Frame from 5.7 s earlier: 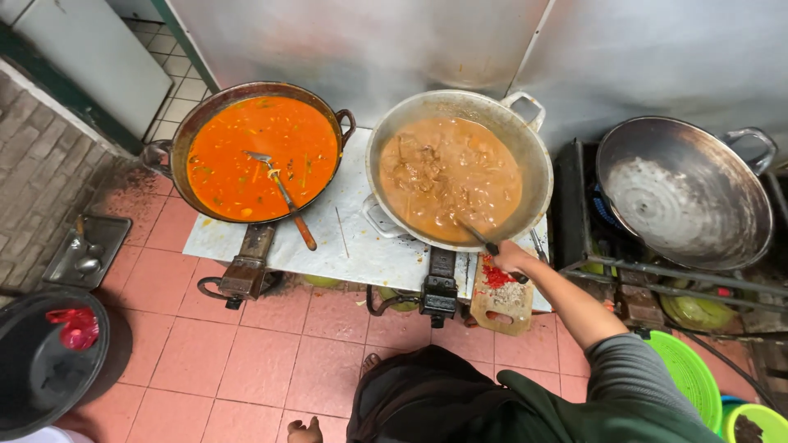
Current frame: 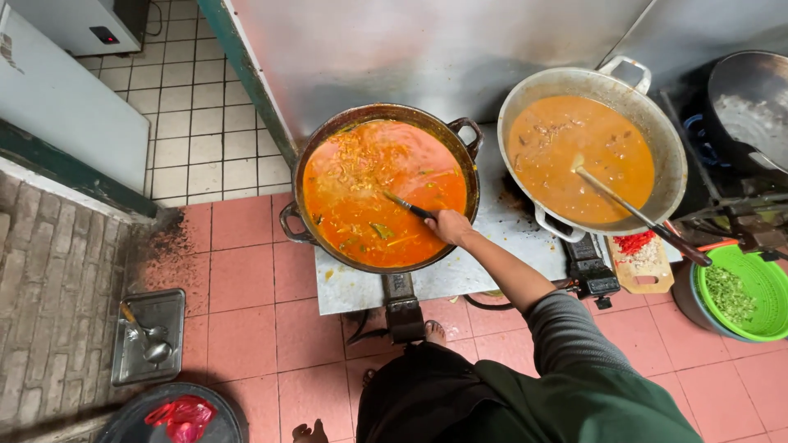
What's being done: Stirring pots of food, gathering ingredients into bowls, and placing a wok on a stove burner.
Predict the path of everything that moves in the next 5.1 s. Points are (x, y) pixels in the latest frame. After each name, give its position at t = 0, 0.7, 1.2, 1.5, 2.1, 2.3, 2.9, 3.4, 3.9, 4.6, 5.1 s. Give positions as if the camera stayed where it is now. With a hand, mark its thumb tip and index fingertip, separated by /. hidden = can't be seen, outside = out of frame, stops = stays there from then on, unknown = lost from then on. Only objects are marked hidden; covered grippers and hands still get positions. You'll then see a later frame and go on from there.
metal spatula with brown wooden handle: (412, 209) (439, 176) (482, 195) (452, 224) (421, 209) (427, 190) (450, 163) (420, 212) (420, 196) (432, 154) (485, 194)
left hand: (320, 413)/(301, 422) (317, 324)/(304, 322) (336, 330)/(322, 324) (332, 330)/(317, 325) (332, 333)/(318, 330) (330, 334)/(316, 330) (325, 338)/(311, 337) (326, 337)/(311, 334) (323, 339)/(309, 338) (321, 341)/(307, 338) (324, 333)/(310, 330)
right hand: (427, 219)/(429, 217) (488, 210)/(485, 194) (504, 219)/(509, 213) (464, 240)/(471, 236) (442, 232)/(445, 231) (448, 219)/(453, 217) (481, 197)/(482, 186) (434, 229)/(434, 223) (439, 220)/(443, 220) (473, 182)/(466, 166) (510, 217)/(518, 215)

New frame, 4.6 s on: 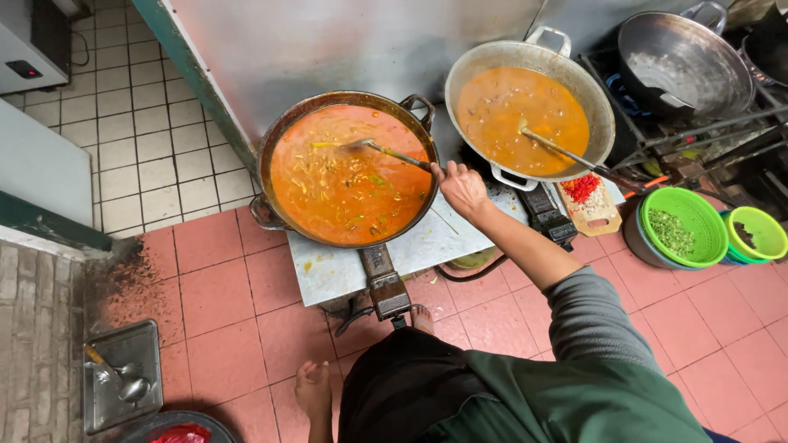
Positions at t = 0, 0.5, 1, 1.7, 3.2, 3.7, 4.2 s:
metal spatula with brown wooden handle: (400, 156) (459, 187) (418, 231) (394, 183) hidden hidden hidden
left hand: (324, 361)/(309, 360) (326, 353)/(311, 352) (329, 355)/(314, 353) (336, 369)/(322, 371) unknown
right hand: (446, 177)/(435, 163) (487, 205)/(495, 201) (435, 249)/(442, 246) (423, 214)/(427, 206) (604, 434)/(610, 407) outside outside

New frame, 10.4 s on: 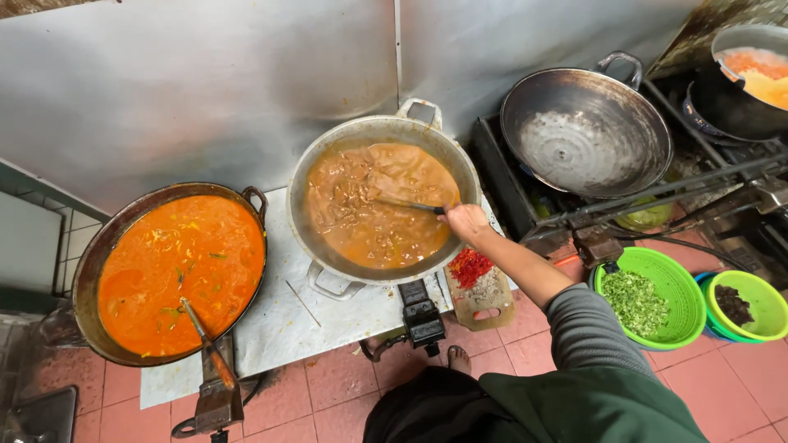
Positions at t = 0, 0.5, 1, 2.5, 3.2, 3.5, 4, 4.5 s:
long metal spatula with dark handle: (416, 206) (436, 214) (476, 229) (427, 183) (422, 229) (413, 222) (394, 209) (360, 226)
black gas burner knob: (432, 349) (432, 349) (432, 349) (410, 314) (415, 320) (416, 321) (416, 345) (416, 345)
right hand: (440, 216)/(449, 211) (500, 237)/(485, 217) (546, 243)/(526, 221) (484, 204)/(464, 185) (492, 251)/(463, 230) (464, 271)/(443, 231) (438, 231)/(418, 210) (416, 244)/(394, 226)

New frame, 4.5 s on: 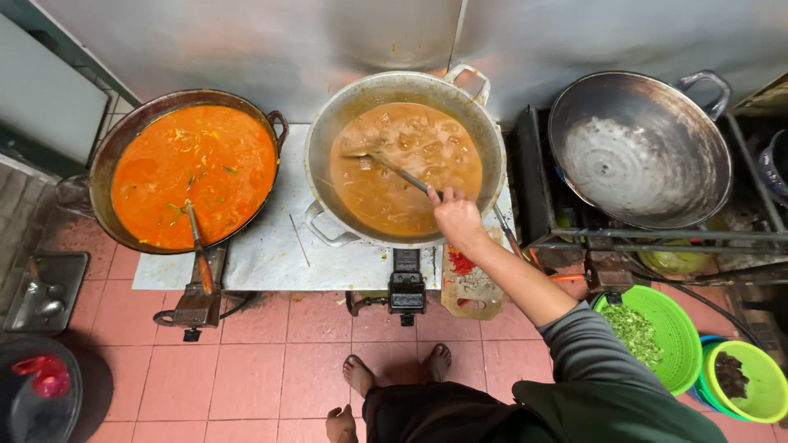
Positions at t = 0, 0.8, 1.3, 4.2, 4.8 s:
long metal spatula with dark handle: (403, 175) (381, 231) (432, 254) (421, 276) (421, 276)
left hand: (349, 398)/(337, 404) (315, 418)/(307, 421) outside (331, 423)/(317, 423) (327, 419)/(314, 419)
right hand: (449, 210)/(434, 185) (409, 283)/(414, 247) (476, 294)/(497, 271) (439, 338)/(446, 344) (406, 328)/(412, 331)

